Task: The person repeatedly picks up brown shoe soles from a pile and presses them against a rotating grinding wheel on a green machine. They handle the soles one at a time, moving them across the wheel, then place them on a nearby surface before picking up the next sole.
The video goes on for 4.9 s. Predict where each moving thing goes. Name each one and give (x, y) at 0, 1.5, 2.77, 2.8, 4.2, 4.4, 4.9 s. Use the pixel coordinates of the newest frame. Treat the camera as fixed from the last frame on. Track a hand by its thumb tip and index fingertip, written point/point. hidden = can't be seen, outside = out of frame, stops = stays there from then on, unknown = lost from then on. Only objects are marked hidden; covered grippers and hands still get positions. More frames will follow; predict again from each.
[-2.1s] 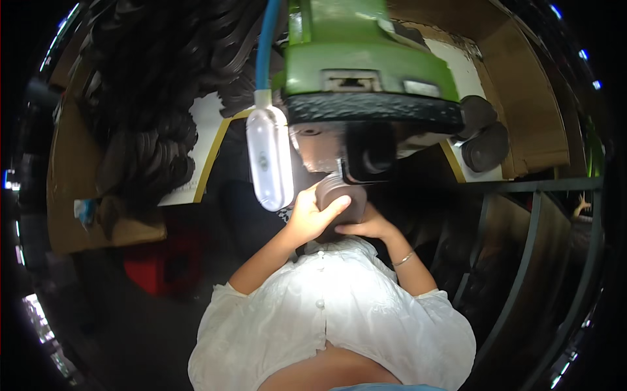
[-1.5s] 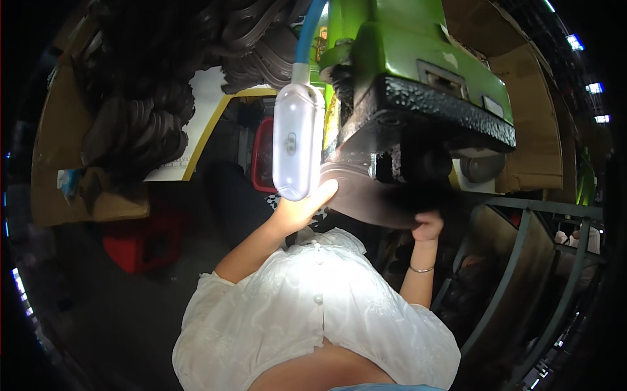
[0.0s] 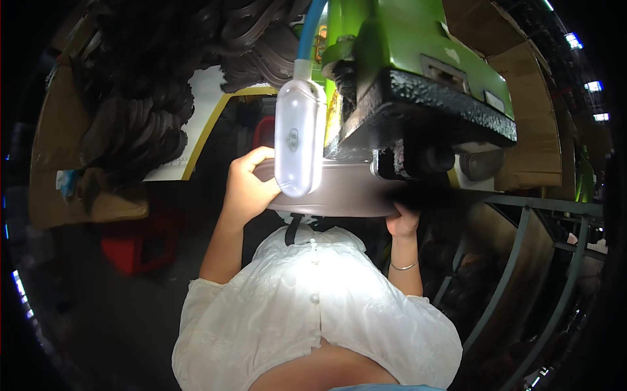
brown shoe sole: (335, 188) (343, 186) (489, 124) (491, 129) (484, 162) stops
brown shoe sole: hidden hidden (418, 53) (418, 53) (359, 205) (353, 198) (371, 199)
left hand: (293, 172)/(286, 161) (287, 181)/(288, 172) (313, 181)/(322, 177) (312, 184)/(320, 180) (329, 193)/(328, 173) (348, 180)/(344, 174) (334, 190)/(337, 178)
right hand: (398, 199)/(390, 180) (424, 161)/(415, 142) (494, 165)/(502, 160) (492, 163)/(500, 157) (345, 185)/(347, 168) (347, 202)/(343, 173) (416, 211)/(417, 195)

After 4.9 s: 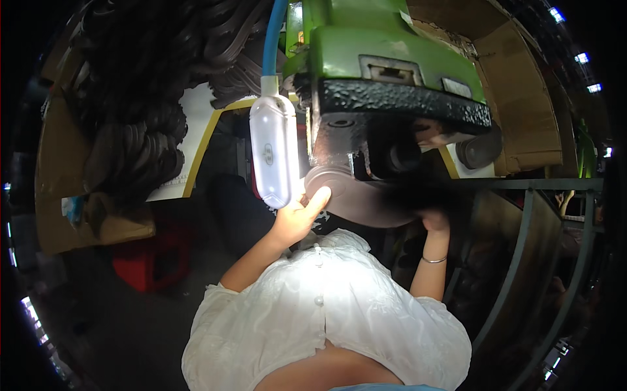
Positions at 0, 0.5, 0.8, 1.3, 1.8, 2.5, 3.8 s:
brown shoe sole: (367, 198) (309, 189) (311, 196) (349, 201) (337, 190) (324, 202) (351, 167)
left hand: (328, 193)/(330, 181) (252, 191)/(253, 180) (273, 219)/(276, 208) (340, 179)/(342, 170) (284, 199)/(289, 190) (331, 212)/(328, 195) (314, 202)/(314, 180)
right hand: (415, 205)/(414, 189) (372, 174)/(374, 161) (328, 179)/(332, 156) (347, 230)/(341, 202) (399, 169)/(396, 150) (317, 183)/(321, 154) (333, 185)/(381, 145)

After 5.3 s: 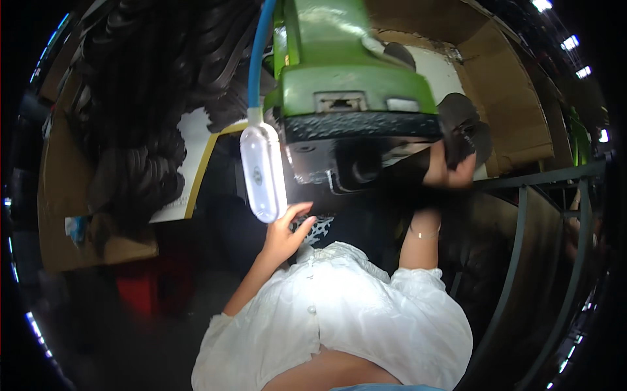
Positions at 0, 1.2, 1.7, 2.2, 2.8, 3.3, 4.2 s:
brown shoe sole: (454, 147) (328, 204) (314, 214) (347, 212) (309, 201) (315, 214) (475, 117)
left hand: (314, 221)/(309, 205) (274, 210)/(271, 193) (301, 243)/(304, 228) (319, 196)/(323, 188) (247, 197)/(243, 181) (291, 235)/(297, 220) (305, 219)/(304, 211)
right hand: (435, 133)/(452, 131) (392, 195)/(391, 174) (318, 197)/(323, 172) (375, 229)/(372, 218) (377, 184)/(368, 167) (325, 196)/(318, 173) (426, 110)/(433, 106)

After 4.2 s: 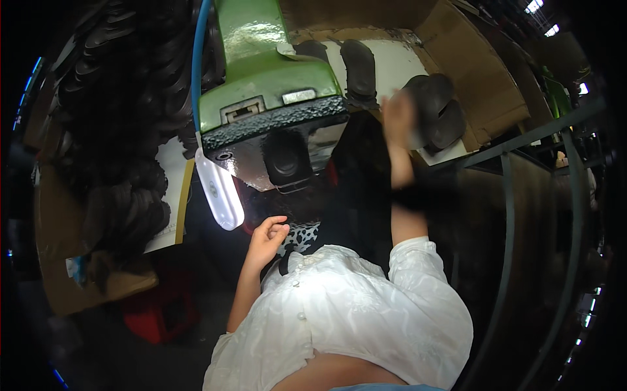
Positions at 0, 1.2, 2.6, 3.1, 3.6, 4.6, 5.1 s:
brown shoe sole: (359, 67) (309, 219) (299, 222) (340, 203) (276, 212) (377, 84) (427, 91)
left hand: (287, 228)/(285, 220) (301, 197)/(301, 192) (298, 228)/(294, 212) (286, 206)/(289, 201) (215, 221)/(217, 210) (310, 234)/(307, 219) (299, 233)/(297, 223)
right hand: (384, 98)/(391, 92) (307, 227)/(304, 181) (280, 201)/(277, 184) (382, 186)/(375, 173) (338, 182)/(328, 165) (398, 85)/(409, 70) (346, 95)/(372, 84)

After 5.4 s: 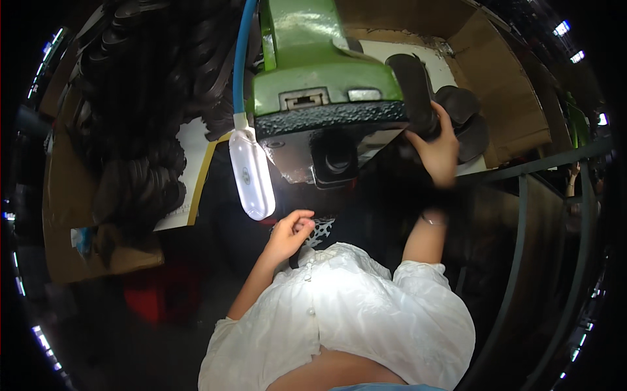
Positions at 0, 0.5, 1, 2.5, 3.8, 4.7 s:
brown shoe sole: (415, 93) (331, 216) (328, 217) (323, 215) (300, 210) (459, 122)
left hand: (312, 225)/(311, 213) (346, 220)/(330, 209) (333, 199)/(327, 183) (329, 228)/(327, 217) (256, 228)/(258, 218) (203, 173)/(197, 169)
right hand: (414, 132)/(434, 104) (376, 220)/(367, 166) (301, 255)/(296, 241) (315, 192)/(318, 160) (339, 189)/(334, 174) (427, 107)/(434, 96)

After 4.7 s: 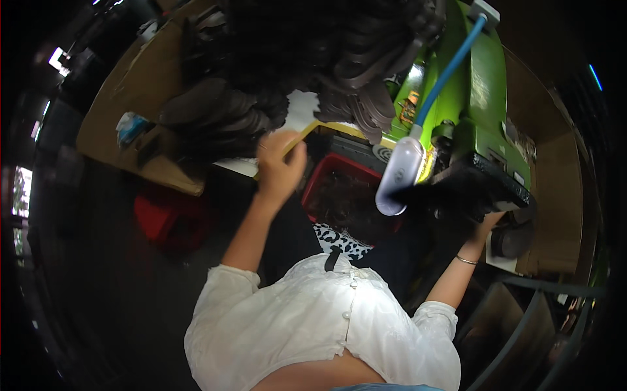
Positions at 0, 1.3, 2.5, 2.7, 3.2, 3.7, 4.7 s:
brown shoe sole: (194, 102) (380, 234) (372, 228) (368, 232) (388, 243) (421, 236) (399, 247)
left hand: (299, 144)/(298, 137) (390, 223)/(387, 212) (326, 216)/(330, 202) (320, 233)/(327, 222) (399, 218)/(399, 210) (375, 224)/(379, 217) (366, 274)/(366, 265)
right hand: (494, 190)/(503, 183) (367, 254)/(367, 243) (422, 240)/(431, 221) (404, 228)/(421, 203) (402, 229)/(404, 203) (475, 237)/(474, 224) (402, 222)/(410, 205)

